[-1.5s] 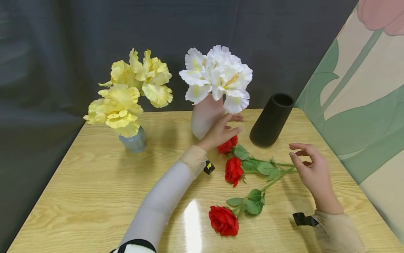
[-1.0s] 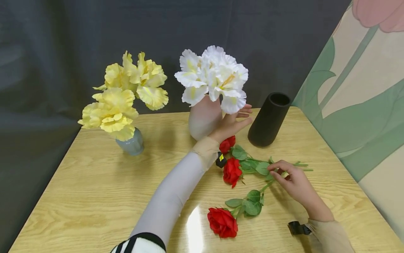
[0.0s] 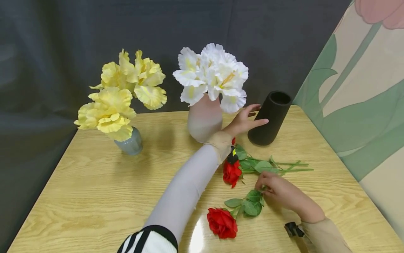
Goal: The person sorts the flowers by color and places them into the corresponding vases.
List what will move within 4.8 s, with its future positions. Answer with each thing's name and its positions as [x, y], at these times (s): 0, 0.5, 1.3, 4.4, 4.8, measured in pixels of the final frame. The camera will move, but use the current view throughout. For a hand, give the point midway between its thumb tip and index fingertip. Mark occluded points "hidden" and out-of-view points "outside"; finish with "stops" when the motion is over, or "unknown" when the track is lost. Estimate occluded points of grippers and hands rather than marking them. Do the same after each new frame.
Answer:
red rose with leafy stem: [223, 223] [222, 223] [226, 195] [330, 60] [335, 58]
right hand: [262, 191] [263, 192] [270, 178] [292, 87] [290, 96]

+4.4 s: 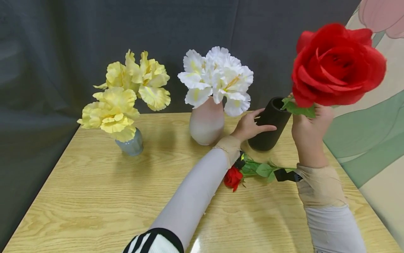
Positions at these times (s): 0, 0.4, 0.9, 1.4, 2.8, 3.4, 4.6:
red rose with leafy stem: [336, 67] [340, 65] [317, 71] [319, 67] [316, 74] stops
red rose with leafy stem: [234, 179] [234, 179] [234, 179] [234, 179] [234, 179] [234, 179] [242, 178]
right hand: [297, 93] [295, 101] [287, 106] [288, 110] [280, 163] [256, 177] [265, 174]

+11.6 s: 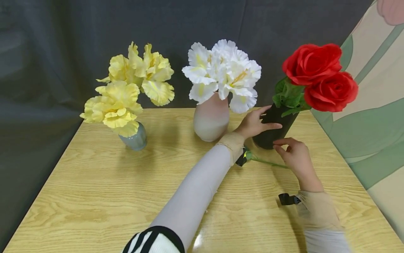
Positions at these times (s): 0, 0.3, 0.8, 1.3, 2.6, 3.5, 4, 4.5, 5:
red rose with leafy stem: [249, 155] [249, 155] [248, 156] [247, 152] [271, 148] [334, 115] [382, 105] [396, 122] [399, 120]
right hand: [279, 144] [264, 156] [258, 161] [263, 164] [300, 168] [327, 139] [340, 115] [344, 106] [349, 104]

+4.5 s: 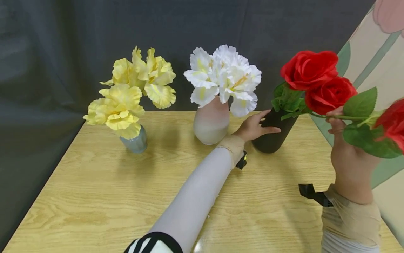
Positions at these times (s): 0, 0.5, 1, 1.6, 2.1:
red rose with leafy stem: [391, 126] [394, 124] [388, 111] [378, 98] [351, 97]
right hand: [342, 110] [346, 108] [335, 102] [328, 97] [310, 102]

